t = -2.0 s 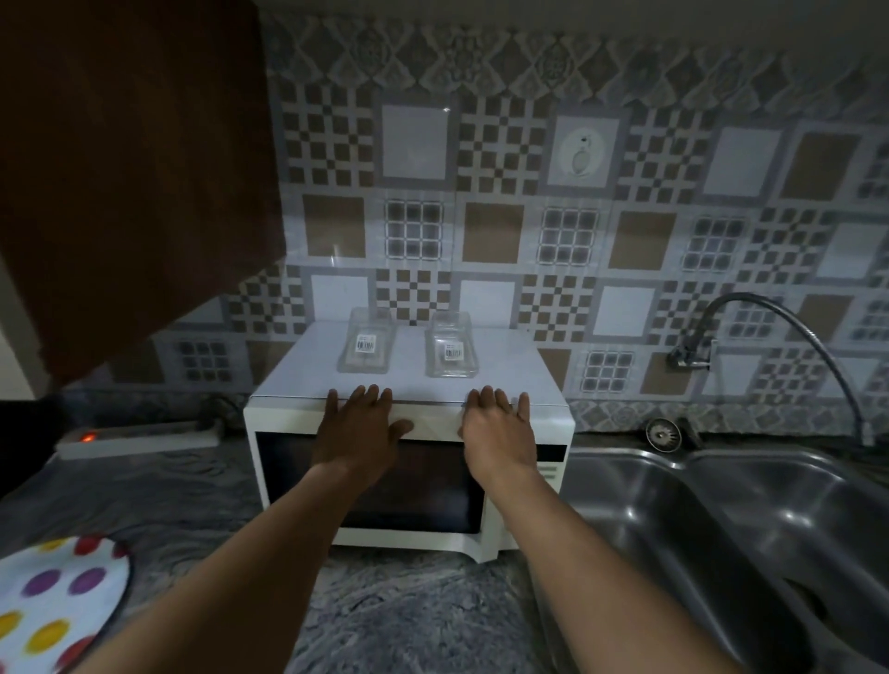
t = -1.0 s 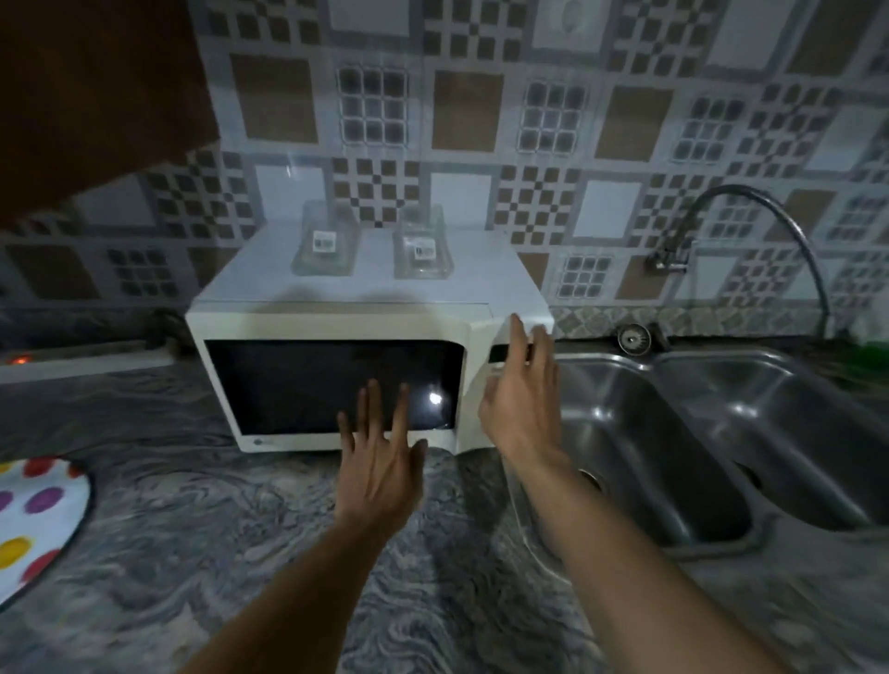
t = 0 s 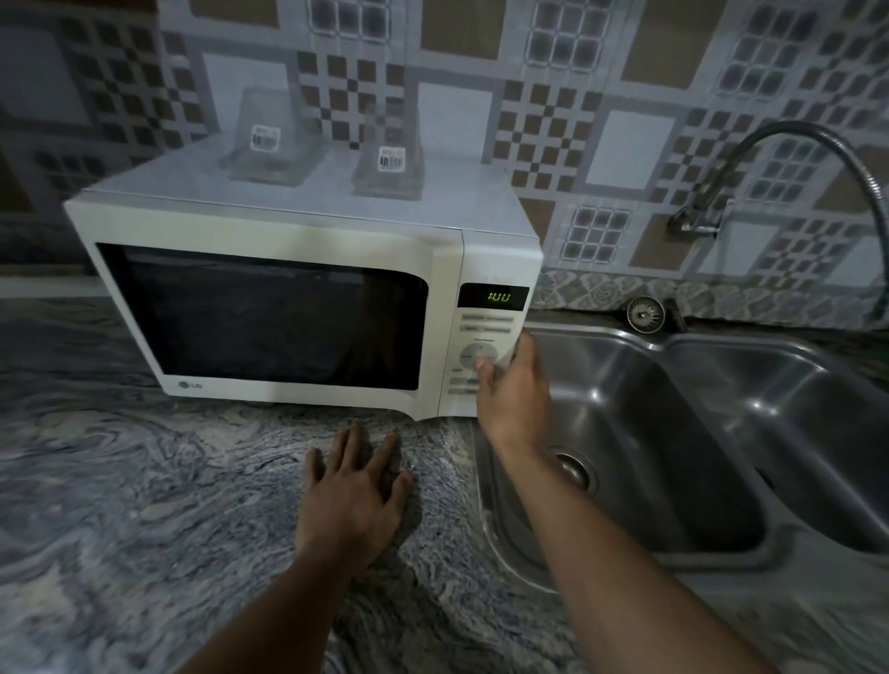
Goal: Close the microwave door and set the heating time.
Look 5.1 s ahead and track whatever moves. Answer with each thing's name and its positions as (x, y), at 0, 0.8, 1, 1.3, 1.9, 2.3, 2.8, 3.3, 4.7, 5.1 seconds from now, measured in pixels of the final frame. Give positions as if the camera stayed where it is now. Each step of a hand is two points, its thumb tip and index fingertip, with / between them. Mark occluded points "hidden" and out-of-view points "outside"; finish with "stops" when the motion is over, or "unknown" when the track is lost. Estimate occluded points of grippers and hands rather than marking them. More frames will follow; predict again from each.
left hand: (408, 469)/(393, 424) (409, 470)/(392, 424) (408, 469)/(390, 423) (397, 472)/(384, 429) (388, 477)/(382, 430) (389, 477)/(383, 429) (389, 476)/(383, 429) (389, 477)/(383, 430) (408, 472)/(389, 424) (409, 472)/(390, 424)
right hand: (484, 358)/(505, 342) (482, 377)/(502, 368) (481, 377)/(504, 364) (442, 467)/(472, 420) (432, 489)/(451, 444) (432, 486)/(452, 444) (431, 488)/(452, 444) (432, 492)/(451, 444) (478, 378)/(495, 372) (484, 392)/(501, 371)

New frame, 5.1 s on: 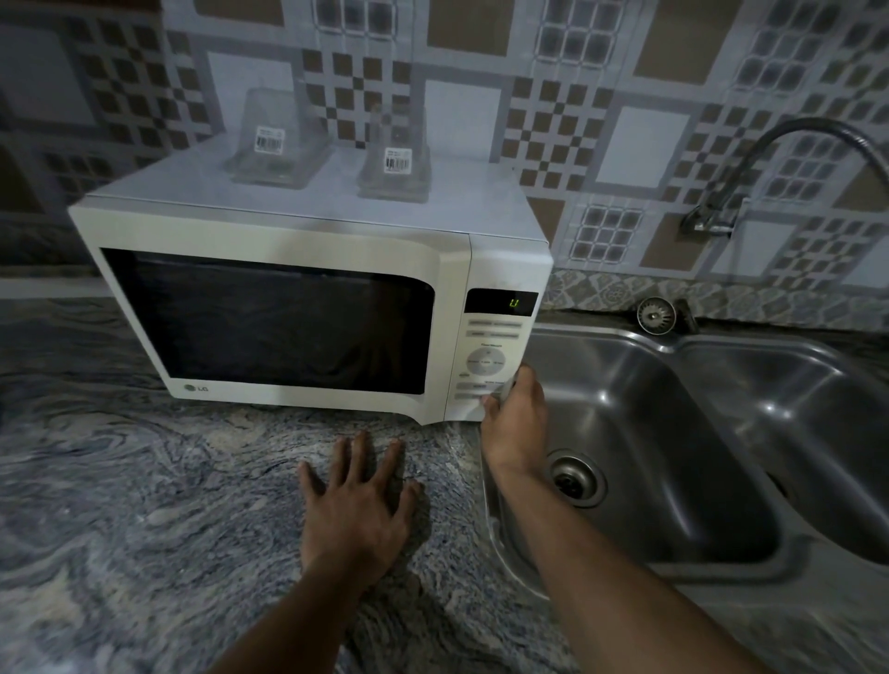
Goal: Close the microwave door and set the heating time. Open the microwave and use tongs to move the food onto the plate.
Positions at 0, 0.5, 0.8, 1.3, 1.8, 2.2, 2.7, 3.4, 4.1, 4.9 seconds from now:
white microwave door with dark window: (278, 325) (278, 325) (278, 325) (278, 325) (278, 325) (269, 321) (285, 325) (269, 347) (283, 374) (167, 449)
left hand: (414, 478)/(395, 428) (417, 479)/(398, 429) (416, 479)/(397, 429) (414, 479)/(395, 431) (424, 393)/(417, 369) (441, 304)/(439, 339) (445, 312)/(449, 341) (387, 309)/(396, 333) (389, 249)/(361, 289) (142, 346)/(148, 353)
right hand: (490, 396)/(508, 375) (489, 396)/(508, 378) (487, 394)/(505, 388) (477, 399)/(505, 382) (504, 284)/(546, 234) (510, 261)/(496, 242) (512, 260)/(499, 238) (527, 278)/(497, 241) (451, 243)/(453, 248) (141, 287)/(67, 270)

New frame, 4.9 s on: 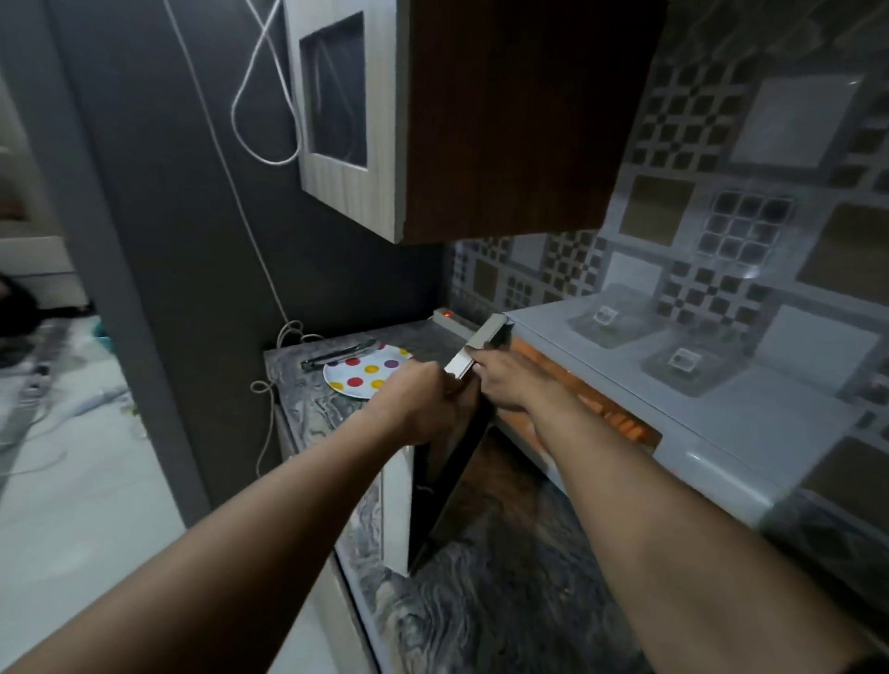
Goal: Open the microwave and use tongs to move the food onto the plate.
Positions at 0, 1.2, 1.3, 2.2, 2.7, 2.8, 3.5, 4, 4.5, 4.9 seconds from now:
white microwave door with dark window: (447, 438) (404, 393) (403, 390) (386, 378) stops
polka dot plate: (367, 371) (367, 371) (367, 371) (367, 371) (367, 371) (367, 371) (368, 375) (374, 385) (358, 375) (329, 363)
left hand: (461, 389)/(463, 392) (365, 352)/(357, 328) (362, 347)/(358, 328) (271, 286)/(286, 273) (293, 286)/(307, 280) (303, 291)/(316, 286) (335, 338)/(341, 342) (339, 352)/(345, 347) (323, 340)/(336, 333) (288, 328)/(307, 324)
right hand: (481, 366)/(465, 347) (407, 341)/(417, 325) (406, 337)/(416, 329) (327, 276)/(359, 274) (330, 279)/(357, 274) (337, 285)/(363, 280) (363, 369)/(389, 368) (371, 388)/(387, 390) (354, 383)/(367, 376) (319, 379)/(331, 362)

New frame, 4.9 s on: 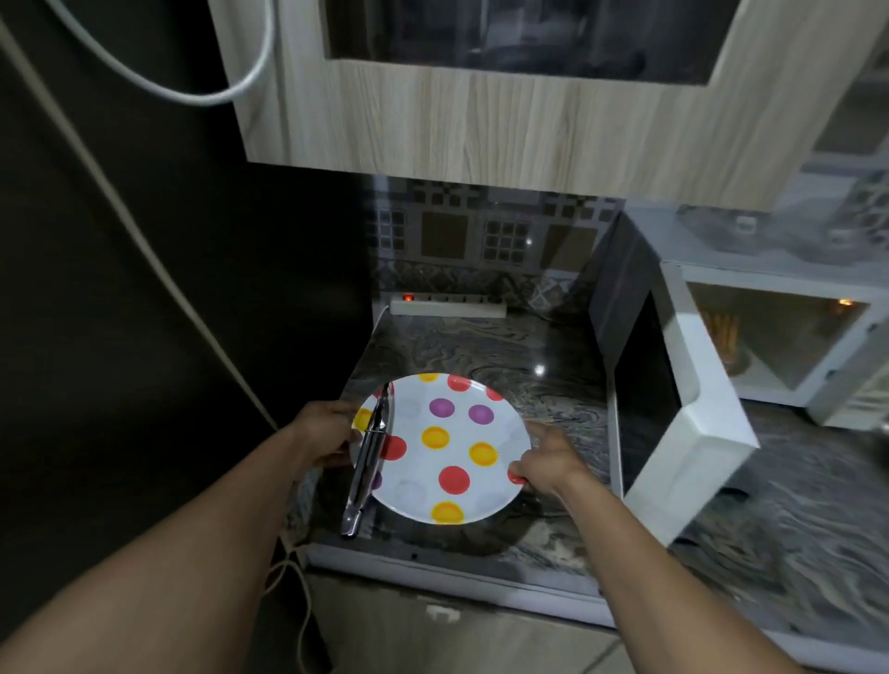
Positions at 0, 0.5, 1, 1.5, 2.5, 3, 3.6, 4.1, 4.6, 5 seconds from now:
polka dot plate: (440, 446) (449, 514) outside outside outside (788, 506) (751, 485) (751, 483) (780, 476) (780, 476)
metal tongs: (368, 459) (368, 459) (368, 459) (368, 459) (368, 459) (368, 459) (368, 459) (624, 493) (676, 452) (723, 408)
left hand: (349, 445)/(374, 416) (323, 550)/(365, 513) outside outside (849, 595)/(881, 557) (749, 496)/(764, 473) (705, 474)/(706, 454) (756, 457)/(723, 455) (808, 450)/(776, 430) (874, 388)/(855, 385)
right hand: (523, 474)/(503, 440) (574, 583)/(544, 517) outside outside outside outside/(880, 483) (844, 498)/(824, 469) (840, 498)/(823, 476) (818, 468)/(810, 476) (823, 458)/(817, 457)

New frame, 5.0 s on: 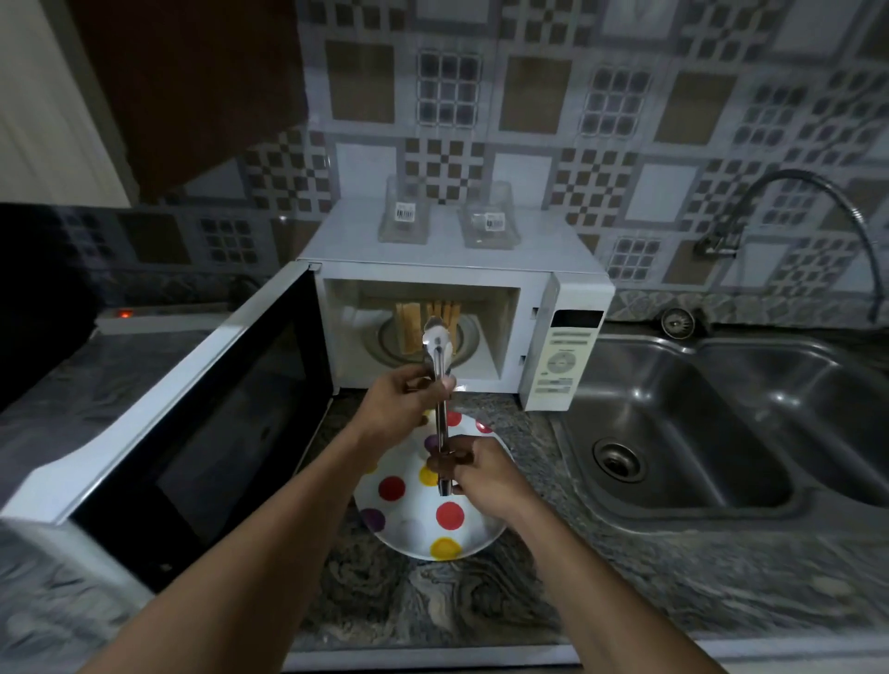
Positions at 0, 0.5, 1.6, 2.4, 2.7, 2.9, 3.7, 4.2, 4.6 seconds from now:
metal tongs: (440, 403) (442, 385) (450, 347) (451, 341) (467, 354) (473, 376) (465, 483) (462, 483) (468, 476)
triangular sandwich: (444, 314) (444, 314) (444, 314) (449, 325) (463, 334) (468, 353) (458, 450) stops
left hand: (453, 384)/(451, 381) (448, 361)/(448, 358) (357, 472)/(359, 464) (353, 456)/(356, 434) (355, 464)/(355, 455) (351, 461)/(347, 440) (357, 476)/(345, 444) stops
right hand: (426, 462)/(426, 460) (434, 424)/(426, 419) (447, 364)/(454, 374) (461, 360)/(458, 367) (475, 371)/(481, 380) (481, 385)/(489, 404) (476, 509)/(496, 490) (471, 513)/(489, 511) (474, 501)/(499, 489)

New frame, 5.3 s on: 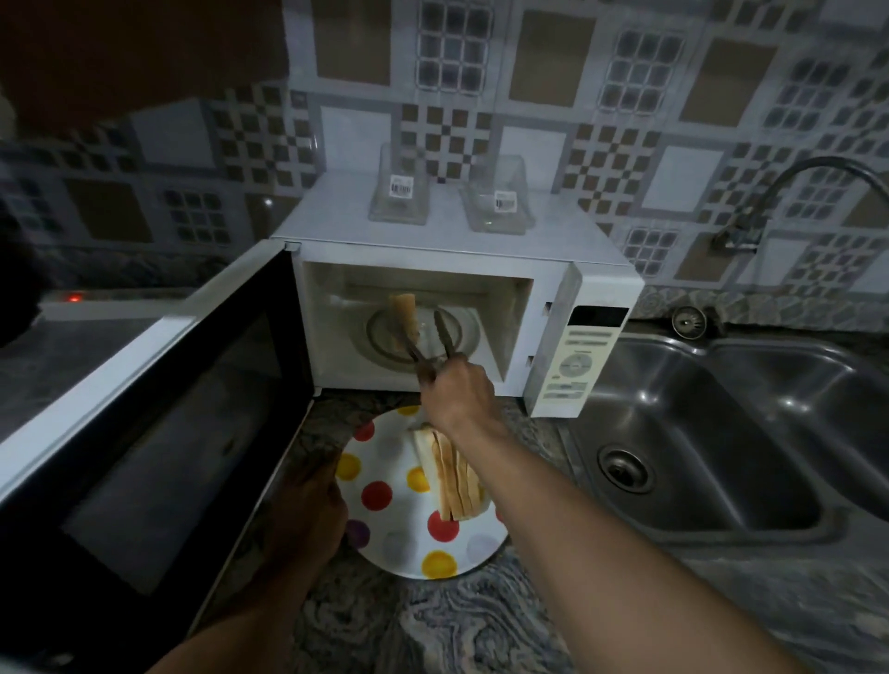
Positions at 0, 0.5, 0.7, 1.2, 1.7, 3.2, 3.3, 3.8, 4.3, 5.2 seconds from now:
metal tongs: (429, 347) (411, 329) (412, 330) (422, 362) (413, 467) (424, 458) (419, 440) (444, 396) (464, 361) (463, 371)
triangular sandwich: (404, 315) (402, 315) (404, 314) (411, 337) (398, 434) (417, 493) stops
left hand: (332, 493)/(332, 484) (328, 476)/(332, 457) (326, 475)/(329, 458) (326, 480)/(325, 460) (333, 509)/(326, 471) (372, 436)/(387, 469) (397, 414)/(404, 445) (446, 371)/(446, 372) (470, 333)/(466, 331) (474, 383)/(474, 349)
right hand: (424, 363)/(442, 376) (416, 350)/(418, 356) (425, 354)/(422, 354) (432, 375)/(442, 394) (429, 494)/(444, 491) (435, 495)/(441, 490) (439, 480)/(432, 480) (448, 518)/(446, 471) (474, 469)/(466, 438) (475, 398)/(463, 347)

